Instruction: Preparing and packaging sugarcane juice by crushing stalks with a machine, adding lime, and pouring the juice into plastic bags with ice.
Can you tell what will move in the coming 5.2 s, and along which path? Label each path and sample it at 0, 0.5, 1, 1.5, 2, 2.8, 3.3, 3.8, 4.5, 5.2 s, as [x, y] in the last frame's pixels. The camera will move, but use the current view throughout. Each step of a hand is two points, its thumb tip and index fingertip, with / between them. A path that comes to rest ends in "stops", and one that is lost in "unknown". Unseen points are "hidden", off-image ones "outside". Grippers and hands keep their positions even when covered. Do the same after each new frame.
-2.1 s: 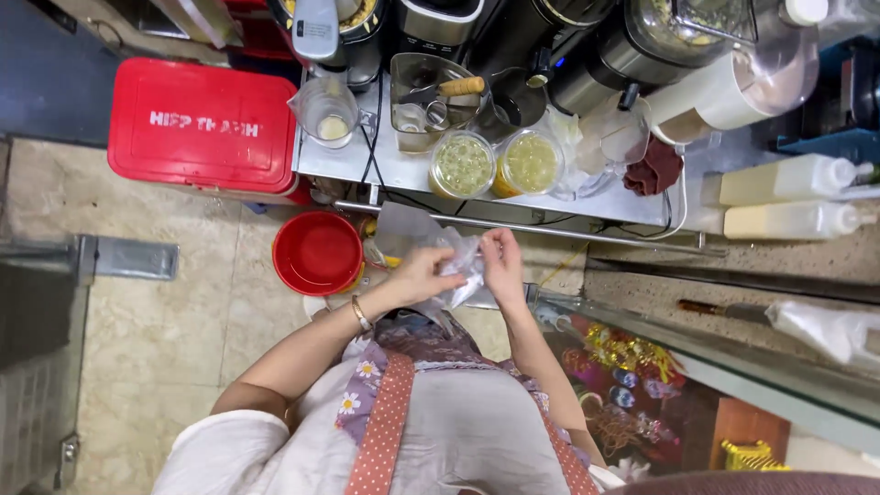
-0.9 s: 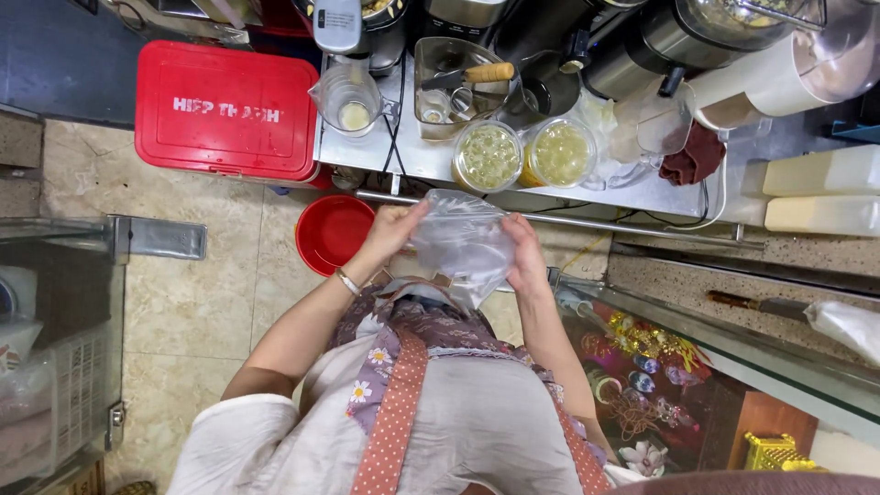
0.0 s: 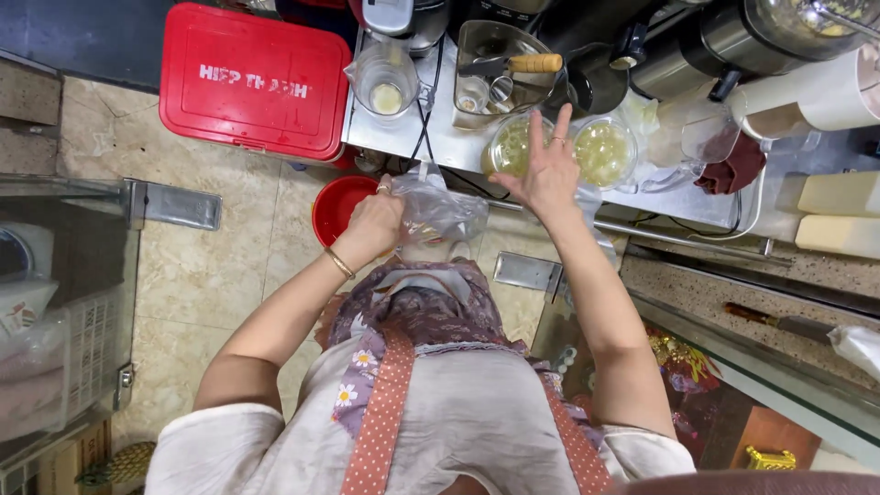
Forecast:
lidded plastic cup of iced juice: [514, 147] [503, 157] [511, 162] [558, 170] [496, 167] [498, 171] [500, 174] [516, 164] [519, 156] [584, 163]
clear plastic carry bag: [437, 213] [430, 217] [444, 215] [481, 211] [480, 214] [497, 199] [506, 194] [528, 167] [537, 157] [581, 163]
clear plastic carry bag: [591, 220] [518, 217] [537, 220] [586, 262] [511, 231] [500, 236] [507, 236] [568, 218] [581, 220] [668, 218]
left hand: [388, 223]/[390, 217] [385, 236]/[390, 227] [404, 230]/[412, 219] [474, 197]/[485, 154] [477, 203]/[471, 135] [470, 202]/[467, 143] [484, 196]/[475, 138] [495, 179]/[490, 121] [503, 175]/[510, 111] [653, 196]/[652, 189]
right hand: [496, 181]/[542, 116] [486, 193]/[524, 116] [513, 195]/[538, 115] [571, 227]/[615, 95] [485, 207]/[508, 127] [529, 184]/[525, 186] [554, 168]/[551, 169] [586, 150]/[585, 149] [605, 151]/[604, 148] [714, 199]/[725, 178]

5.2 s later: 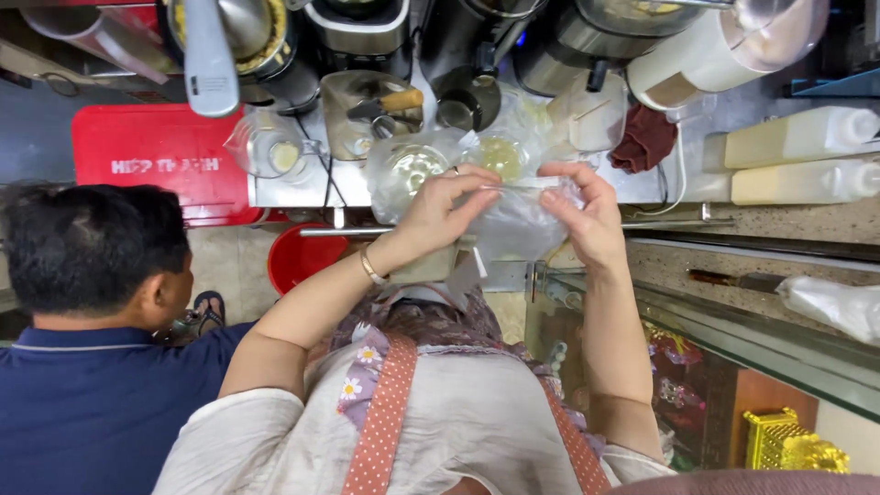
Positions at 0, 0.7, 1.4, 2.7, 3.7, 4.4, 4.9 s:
lidded plastic cup of yellow juice: [496, 158] [496, 158] [496, 158] [534, 187] [491, 202] [493, 187] [499, 183]
clear plastic carry bag: [520, 217] [552, 213] [501, 267] [491, 233] [497, 199] [509, 186] [518, 173]
left hand: [494, 202]/[497, 194] [560, 221]/[538, 202] [447, 267]/[451, 265] [490, 230]/[486, 190] [466, 224]/[465, 158] [462, 211]/[476, 143] [462, 228]/[477, 163]
right hand: [556, 190]/[564, 168] [575, 219]/[568, 217] [536, 268]/[540, 251] [530, 224]/[579, 136] [527, 192]/[522, 193] [563, 182]/[556, 188] [477, 217]/[483, 168]

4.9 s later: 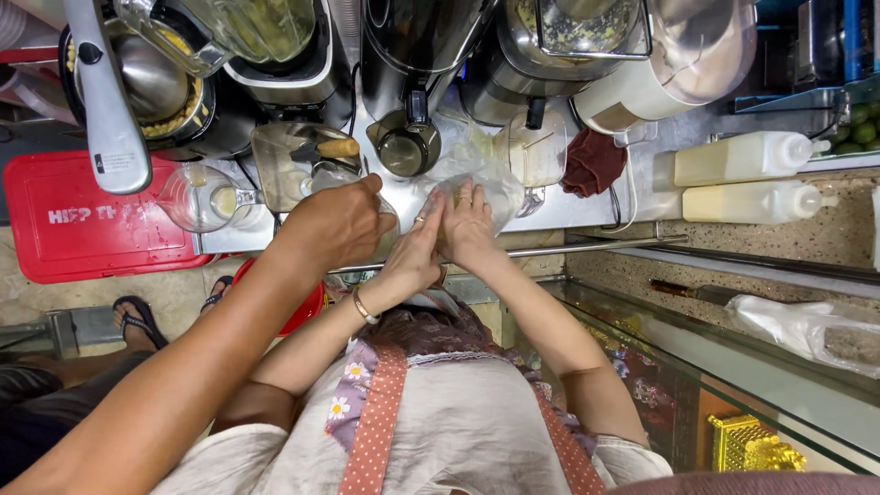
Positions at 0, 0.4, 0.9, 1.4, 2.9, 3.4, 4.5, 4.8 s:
lidded plastic cup of yellow juice: [465, 203] [451, 207] [442, 213] [425, 230] [78, 228] [51, 230] [78, 210] [78, 210]
clear plastic carry bag: [481, 195] [471, 196] [456, 207] [428, 226] [61, 230] [31, 228] [66, 211] [66, 211]
translucent disposable glove: [474, 146] [474, 146] [474, 146] [474, 146] [474, 146] [474, 146] [497, 209] [471, 199]
left hand: [427, 256]/[436, 190] [438, 256]/[444, 190] [418, 265]/[421, 197] [453, 265]/[427, 199] [16, 227]/[18, 224] [25, 234]/outside [468, 211]/[474, 198] [498, 247]/[508, 241]
right hand: [445, 240]/[448, 190] [445, 253]/[449, 184] [431, 260]/[431, 193] [451, 224]/[449, 200] [499, 304]/[498, 300] [448, 233]/[452, 212] [536, 236]/[543, 226] [476, 247]/[469, 232]

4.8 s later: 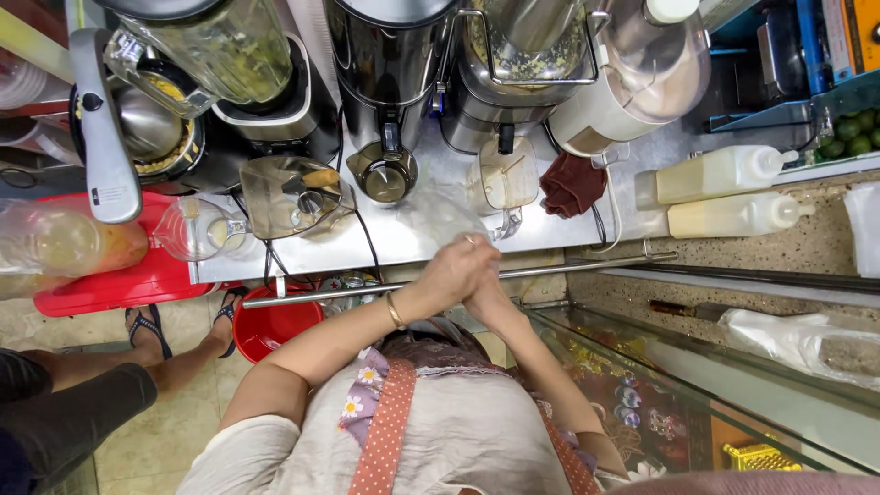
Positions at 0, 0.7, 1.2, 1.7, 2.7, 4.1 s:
translucent disposable glove: [454, 220] [509, 192] [536, 218] [574, 225] [581, 231] [580, 224]
left hand: [485, 264]/[494, 258] [493, 250]/[494, 240] [516, 280]/[527, 274] [559, 307]/[552, 284] [539, 286]/[554, 277] [548, 284]/[544, 277]
right hand: [468, 267]/[460, 252] [519, 207]/[508, 179] [541, 205]/[526, 186] [564, 217]/[562, 184] [589, 209]/[577, 191] [623, 219]/[601, 173]

